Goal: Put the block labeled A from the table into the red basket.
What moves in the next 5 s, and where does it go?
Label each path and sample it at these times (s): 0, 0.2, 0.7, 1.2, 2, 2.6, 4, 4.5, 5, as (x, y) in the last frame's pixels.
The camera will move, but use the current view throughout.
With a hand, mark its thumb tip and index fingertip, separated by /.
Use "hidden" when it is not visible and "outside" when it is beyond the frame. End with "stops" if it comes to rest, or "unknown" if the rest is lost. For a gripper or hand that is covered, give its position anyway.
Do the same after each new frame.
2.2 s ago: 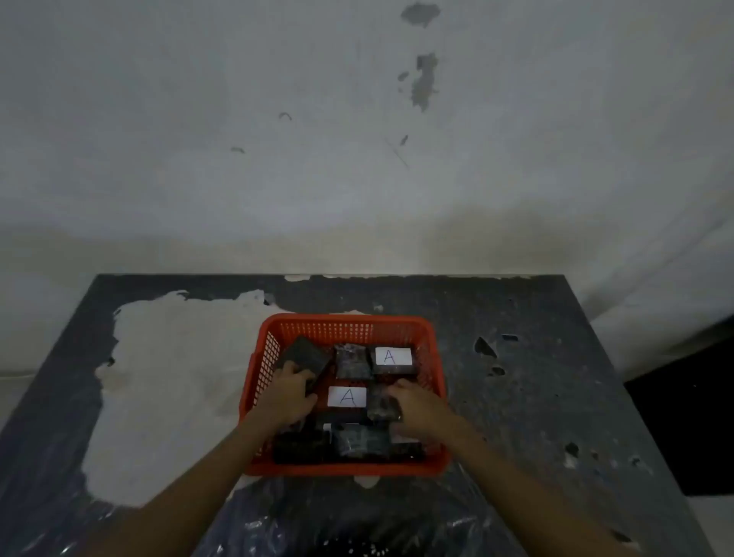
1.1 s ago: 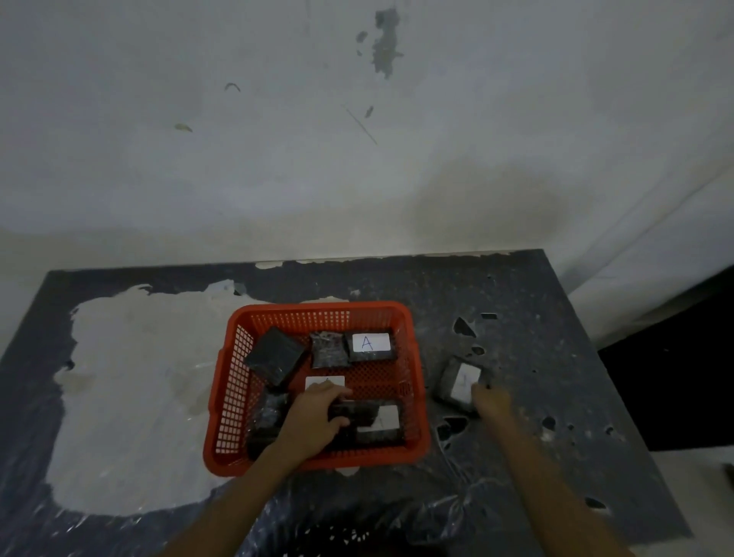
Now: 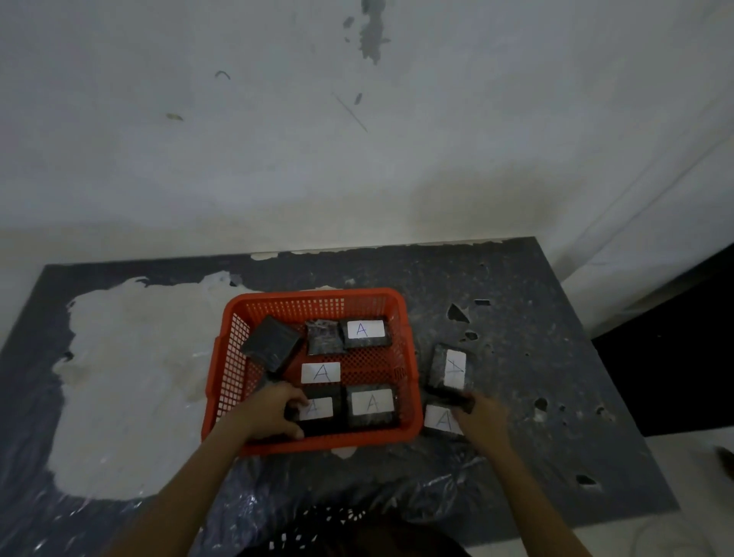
small black block with small A label: (281, 413) (299, 390) (455, 356) (488, 393) (491, 398) stops
small wrapped block with A label: (266, 397) (266, 397) (266, 397) (266, 404) (365, 370) (493, 355) stops
left hand: (304, 433)/(308, 402) (329, 387)/(327, 382) (365, 373)/(368, 359) (294, 400)/(289, 381) (362, 363)/(372, 354) (306, 386)/(312, 370) (273, 330)/(270, 318) (291, 363)/(282, 320) (274, 350)/(279, 321)
right hand: (454, 409)/(459, 396) (444, 378)/(443, 365) (445, 371)/(458, 348) (475, 400)/(508, 388) (373, 381)/(375, 357) (492, 364)/(505, 373) (316, 360)/(319, 339) (335, 352)/(322, 324) (316, 337)/(317, 320)

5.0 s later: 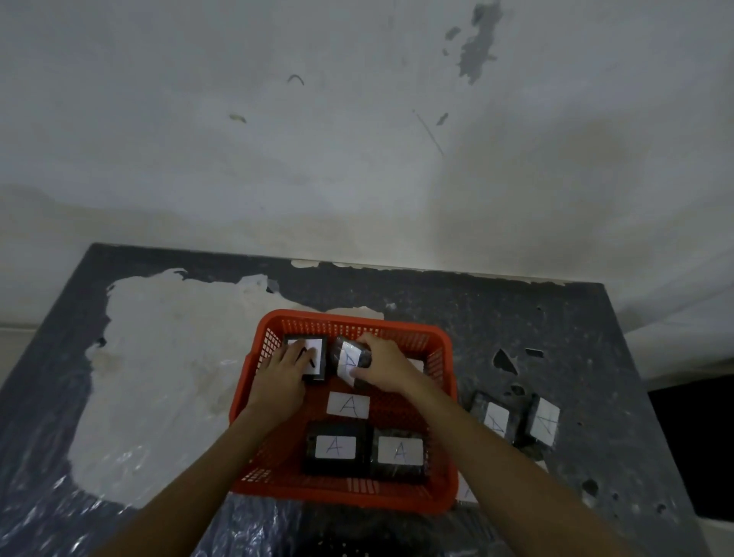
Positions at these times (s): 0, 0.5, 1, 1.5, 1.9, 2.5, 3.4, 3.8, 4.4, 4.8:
plastic-wrapped dark block with A label: (350, 359) (360, 373) (356, 369) stops
black block with blue A label: (336, 448) (336, 448) (336, 448) (336, 448) (339, 449) (336, 447) (346, 408) stops
grey wrapped block with A label: (399, 454) (399, 454) (399, 454) (399, 454) (394, 456) (396, 456) (401, 412) stops
left hand: (304, 374)/(312, 343) (361, 401)/(365, 333) (357, 396)/(349, 346) (355, 401)/(360, 364) (340, 454)/(347, 411) (324, 404)/(316, 386) (332, 449)/(344, 404) (328, 433)/(334, 395) (312, 369)/(314, 370) (327, 404)/(322, 401)
right hand: (350, 370)/(354, 350) (363, 362)/(365, 336) (407, 376)/(397, 356) (399, 412)/(389, 390) (396, 455)/(387, 423) (394, 470)/(389, 424) (410, 423)/(399, 393) (408, 426)/(396, 395) (358, 443)/(354, 391) (361, 428)/(361, 383)

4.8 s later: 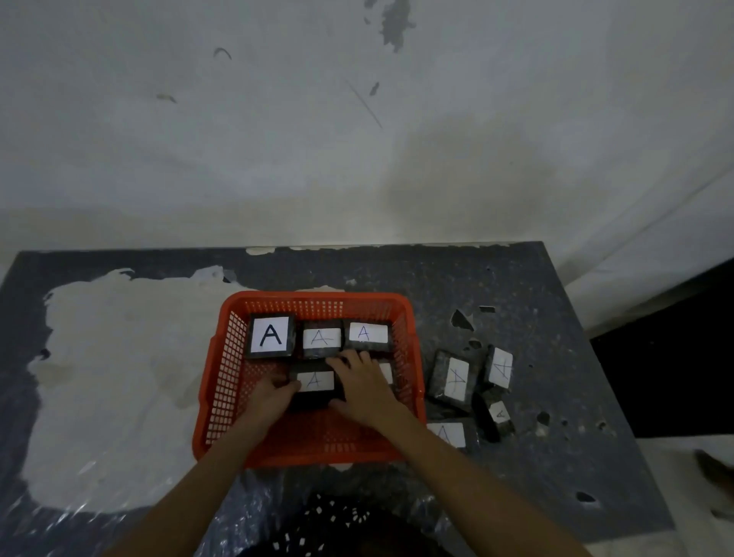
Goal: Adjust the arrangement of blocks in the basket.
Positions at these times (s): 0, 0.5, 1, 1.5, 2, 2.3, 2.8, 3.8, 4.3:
large grey wrapped block with A label: (453, 380) (453, 380) (453, 380) (453, 380) (453, 380) (453, 380) (448, 378) (328, 393) (268, 420)
small black block with small A label: (494, 415) (492, 418) (469, 373) (298, 377) (262, 379) (253, 380) stops
left hand: (297, 381)/(292, 379) (320, 412)/(300, 384) (378, 415)/(370, 373) (298, 387)/(297, 365) (260, 387)/(261, 364) (305, 419)/(305, 381) (305, 410)/(308, 380) (302, 384)/(303, 372) (245, 425)/(240, 398)
right hand: (332, 397)/(328, 356) (468, 392)/(498, 375) (463, 357)/(470, 365) (351, 370)/(355, 376) (392, 384)/(391, 380) (457, 362)/(455, 360) (446, 386)/(450, 342) (321, 380)/(318, 352) (286, 420)/(298, 406)

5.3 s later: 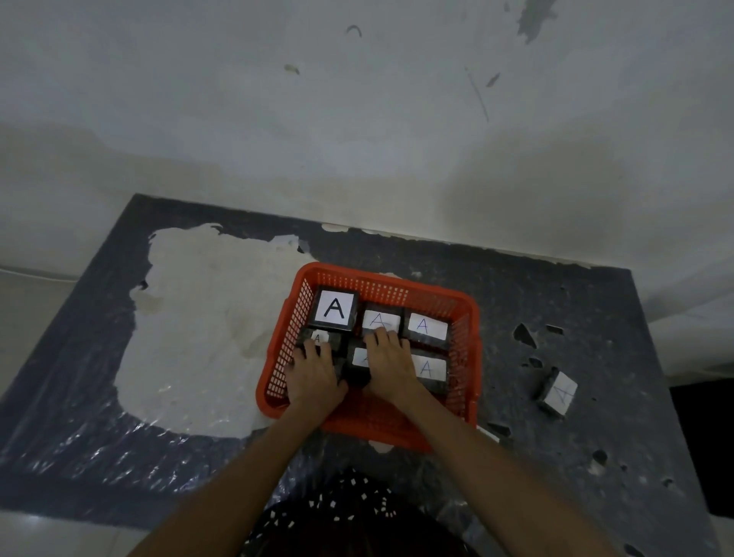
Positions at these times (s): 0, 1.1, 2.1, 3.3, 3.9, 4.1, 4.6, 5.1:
grey wrapped block with A label: (425, 371) (425, 371) (425, 370) (373, 401) stops
left hand: (347, 377)/(323, 344) (354, 383)/(328, 343) (365, 380)/(370, 339) (352, 377)/(363, 350) (369, 409)/(372, 350) (366, 407)/(372, 347) (368, 416)/(375, 343) (361, 418)/(374, 343)
right hand: (365, 384)/(368, 337) (381, 383)/(375, 337) (414, 392)/(411, 343) (366, 400)/(378, 372) (375, 411)/(394, 390) (375, 410)/(395, 391) (374, 400)/(402, 351) (395, 351)/(402, 356)

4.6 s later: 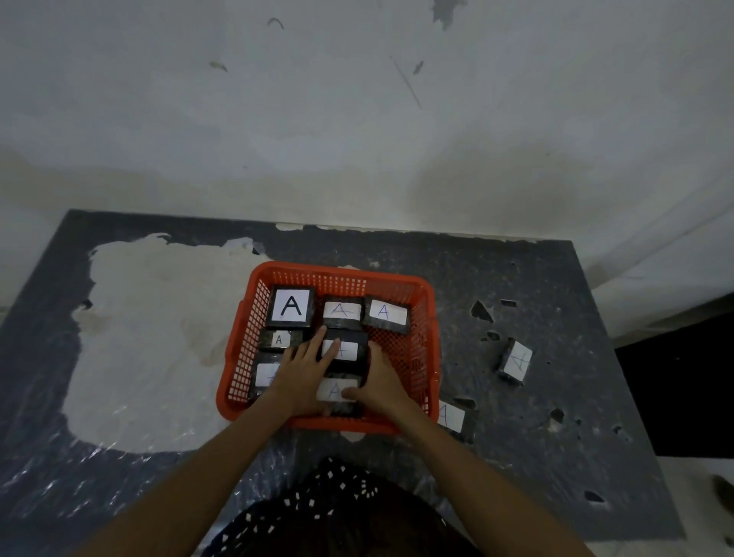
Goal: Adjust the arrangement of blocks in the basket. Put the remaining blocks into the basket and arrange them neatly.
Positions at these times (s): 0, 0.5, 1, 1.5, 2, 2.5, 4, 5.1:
grey wrapped block with A label: (337, 393) (339, 394) (339, 394) (338, 393) (369, 389) (383, 396) (335, 388) (280, 386)
large grey wrapped block with A label: (270, 376) (270, 376) (270, 376) (270, 376) (270, 376) (270, 376) (282, 380) (242, 337)
left hand: (337, 408)/(337, 336) (331, 411)/(336, 335) (333, 395)/(336, 343) (326, 373)/(329, 352) (334, 374)/(345, 334) (332, 374)/(339, 332) (300, 401)/(296, 352) (262, 364)/(242, 307)
right hand: (341, 391)/(365, 340) (358, 341)/(367, 345) (362, 344)/(362, 359) (345, 387)/(354, 370) (387, 374)/(386, 372) (393, 397)/(384, 372) (350, 384)/(365, 369) (299, 365)/(307, 345)

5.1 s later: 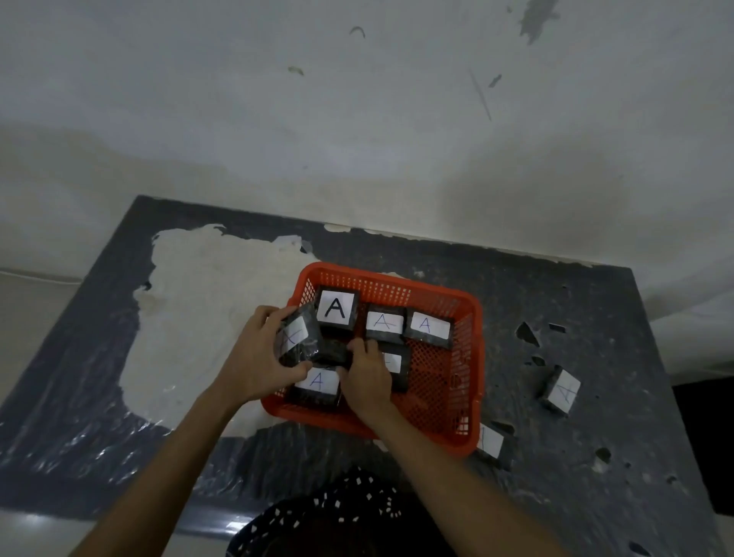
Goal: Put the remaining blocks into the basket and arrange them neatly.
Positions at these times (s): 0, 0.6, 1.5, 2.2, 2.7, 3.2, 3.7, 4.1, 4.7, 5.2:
large grey wrapped block with A label: (296, 335) (308, 354) (399, 391) (411, 392) (412, 403) (431, 404) (432, 403) (435, 374) (429, 369) (431, 369)
small black block with small A label: (334, 351) (339, 343) (324, 351) (330, 359) (329, 348) (323, 346) (318, 345) (326, 347) stops
left hand: (312, 364)/(294, 305) (312, 386)/(310, 323) (322, 364)/(327, 343) (334, 368)/(334, 345) (321, 361)/(329, 359) (384, 380)/(406, 346) (352, 372)/(365, 333) (342, 361)/(345, 327) (371, 380)/(381, 335) (330, 352)/(333, 329)
right hand: (339, 367)/(349, 349) (352, 339)/(352, 335) (413, 389)/(415, 380) (425, 387)/(427, 376) (428, 398)/(431, 390) (443, 395)/(444, 374) (421, 410)/(435, 361) (433, 388)/(438, 346) (428, 392)/(428, 338) (431, 376)/(435, 336)

